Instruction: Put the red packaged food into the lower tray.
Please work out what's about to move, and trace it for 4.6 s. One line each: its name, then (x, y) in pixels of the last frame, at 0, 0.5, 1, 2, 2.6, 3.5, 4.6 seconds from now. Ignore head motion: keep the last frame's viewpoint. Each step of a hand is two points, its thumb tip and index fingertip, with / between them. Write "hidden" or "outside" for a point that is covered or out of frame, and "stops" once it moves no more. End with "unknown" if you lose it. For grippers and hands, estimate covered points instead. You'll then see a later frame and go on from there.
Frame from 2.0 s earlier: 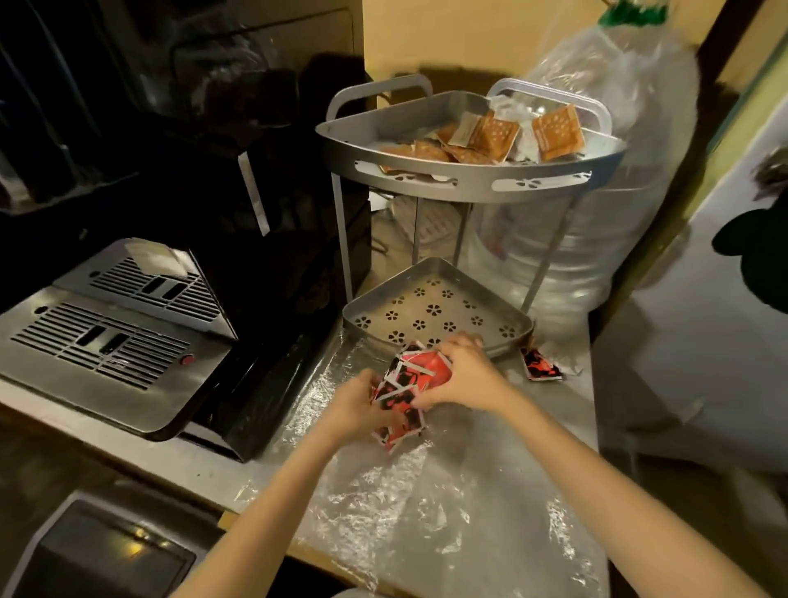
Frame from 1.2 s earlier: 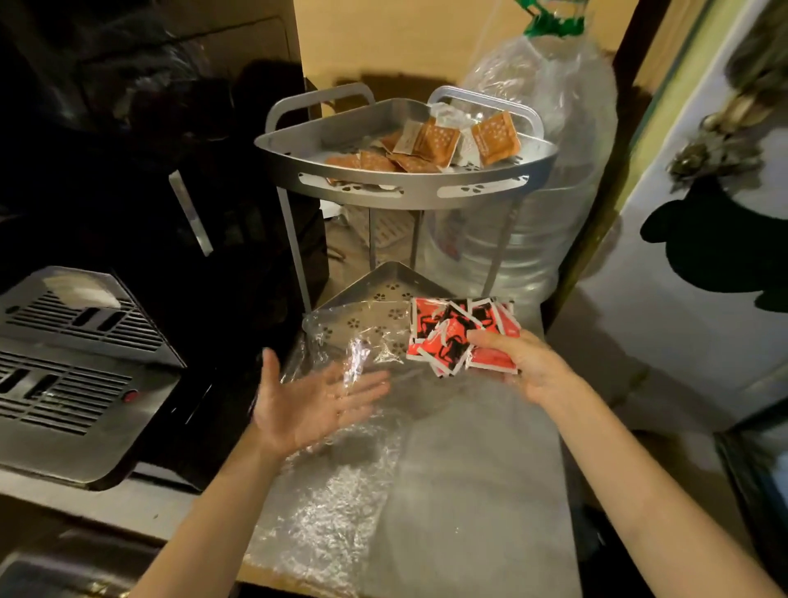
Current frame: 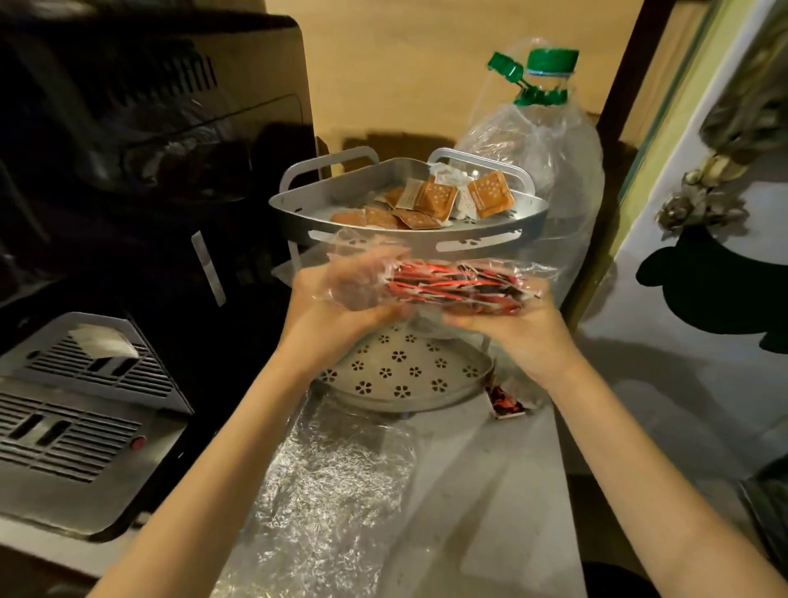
bunch of red sachets: (458, 286) (429, 338) (421, 351) (414, 367) (433, 350) (400, 368) (400, 368)
smooth clear plastic bag: (400, 281) (397, 330) (396, 331) (389, 337) (394, 324) (399, 340) (425, 332)
left hand: (419, 306)/(408, 245) (398, 358)/(385, 336) (390, 317)/(389, 322) (387, 329)/(381, 324) (359, 342)/(366, 328) (352, 334)/(351, 324) (342, 309)/(347, 297)
right hand: (442, 322)/(453, 275) (424, 360)/(433, 331) (436, 320)/(432, 308) (440, 360)/(436, 349) (463, 310)/(451, 299) (451, 372)/(455, 338) (480, 323)/(482, 310)

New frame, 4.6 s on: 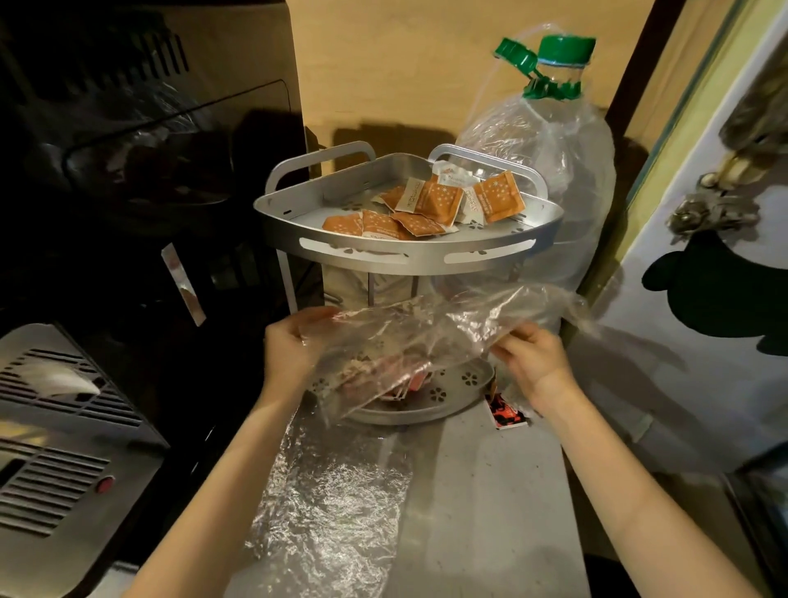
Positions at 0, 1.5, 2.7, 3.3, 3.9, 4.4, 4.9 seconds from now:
smooth clear plastic bag: (425, 343) (395, 533) (378, 443) stops
white and orange sachet: hidden hidden (527, 410) (522, 403) (519, 397) (527, 402) (561, 247)
left hand: (337, 322)/(342, 308) (312, 499)/(306, 449) (348, 492)/(333, 448) (492, 430)/(488, 412) (499, 405)/(512, 388) (503, 410)/(513, 410) (537, 234)/(565, 216)
right hand: (485, 336)/(488, 322) (463, 458)/(465, 405) (365, 514)/(369, 476) (507, 431)/(502, 409) (525, 410)/(524, 396) (539, 405)/(532, 397) (575, 214)/(561, 217)

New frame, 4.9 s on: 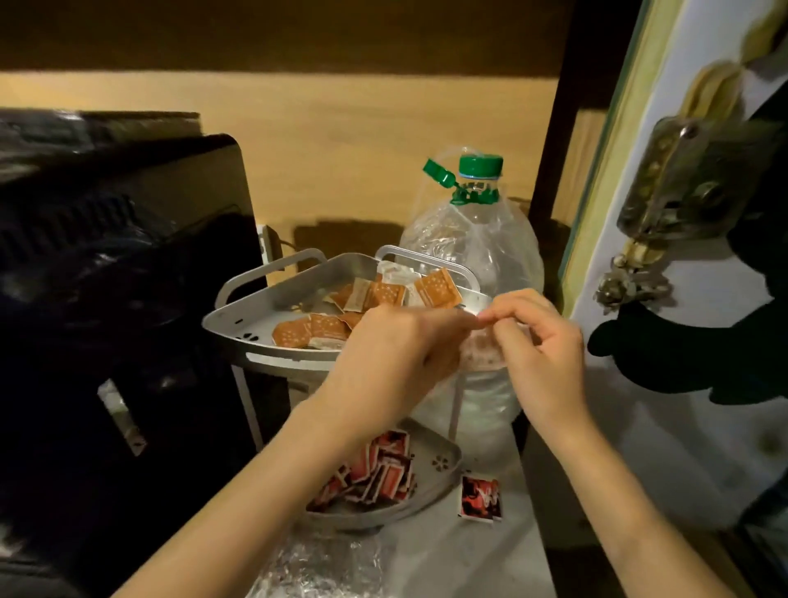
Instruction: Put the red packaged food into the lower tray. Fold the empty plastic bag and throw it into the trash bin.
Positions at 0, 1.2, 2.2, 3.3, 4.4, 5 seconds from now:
bunch of red sachets: (372, 472) (372, 472) (372, 472) (372, 472) (351, 466) (343, 498)
single red and black sachet: (480, 498) (480, 498) (482, 491) (393, 428) hidden hidden
white and orange sachet: (481, 348) (464, 329) (393, 335) (393, 335) (393, 335) hidden
left hand: (457, 340)/(481, 321) (465, 336)/(478, 311) (485, 524)/(478, 499) (403, 439)/(399, 418) (327, 489)/(331, 476) outside/(226, 596)
right hand: (489, 318)/(474, 325) (476, 331)/(465, 299) (481, 497)/(488, 464) (402, 425)/(404, 410) (358, 485)/(362, 454) outside/(406, 578)

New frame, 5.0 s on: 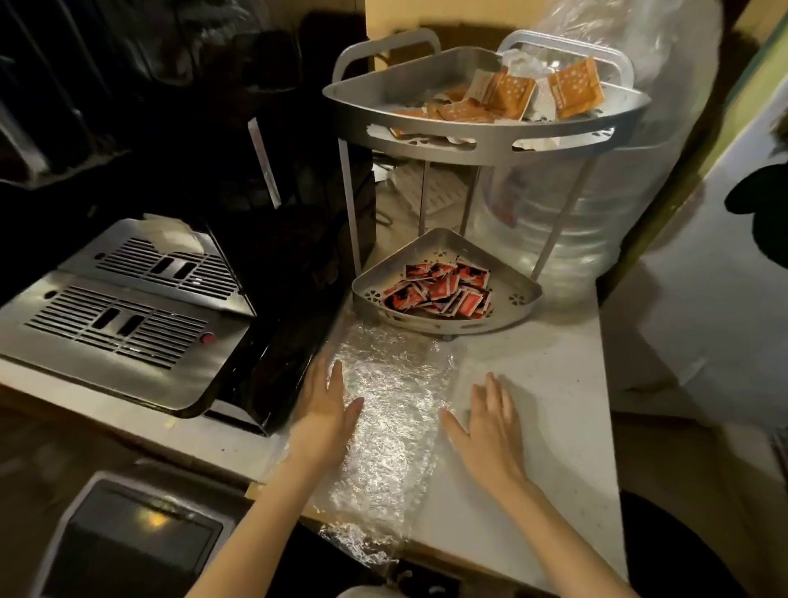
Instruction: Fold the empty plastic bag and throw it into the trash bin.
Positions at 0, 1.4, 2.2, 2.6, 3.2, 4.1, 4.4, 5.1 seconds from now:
smooth clear plastic bag: (384, 432) (437, 411) (469, 366) (459, 355) (444, 382) (405, 475) (336, 502) outside
crinkled clear plastic bag: (382, 438) (433, 417) (466, 374) (456, 359) (441, 384) (405, 479) (334, 507) outside
left hand: (360, 393)/(334, 355) (391, 375)/(398, 368) (388, 348)/(406, 354) (414, 377)/(443, 367) (423, 378)/(433, 372) (356, 439)/(384, 450) (270, 493)/(283, 444) outside/(44, 578)
right hand: (441, 405)/(477, 375) (488, 399)/(489, 394) (563, 328)/(523, 337) (494, 355)/(480, 350) (482, 396)/(481, 373) (438, 390)/(426, 429) (340, 487)/(323, 432) outside

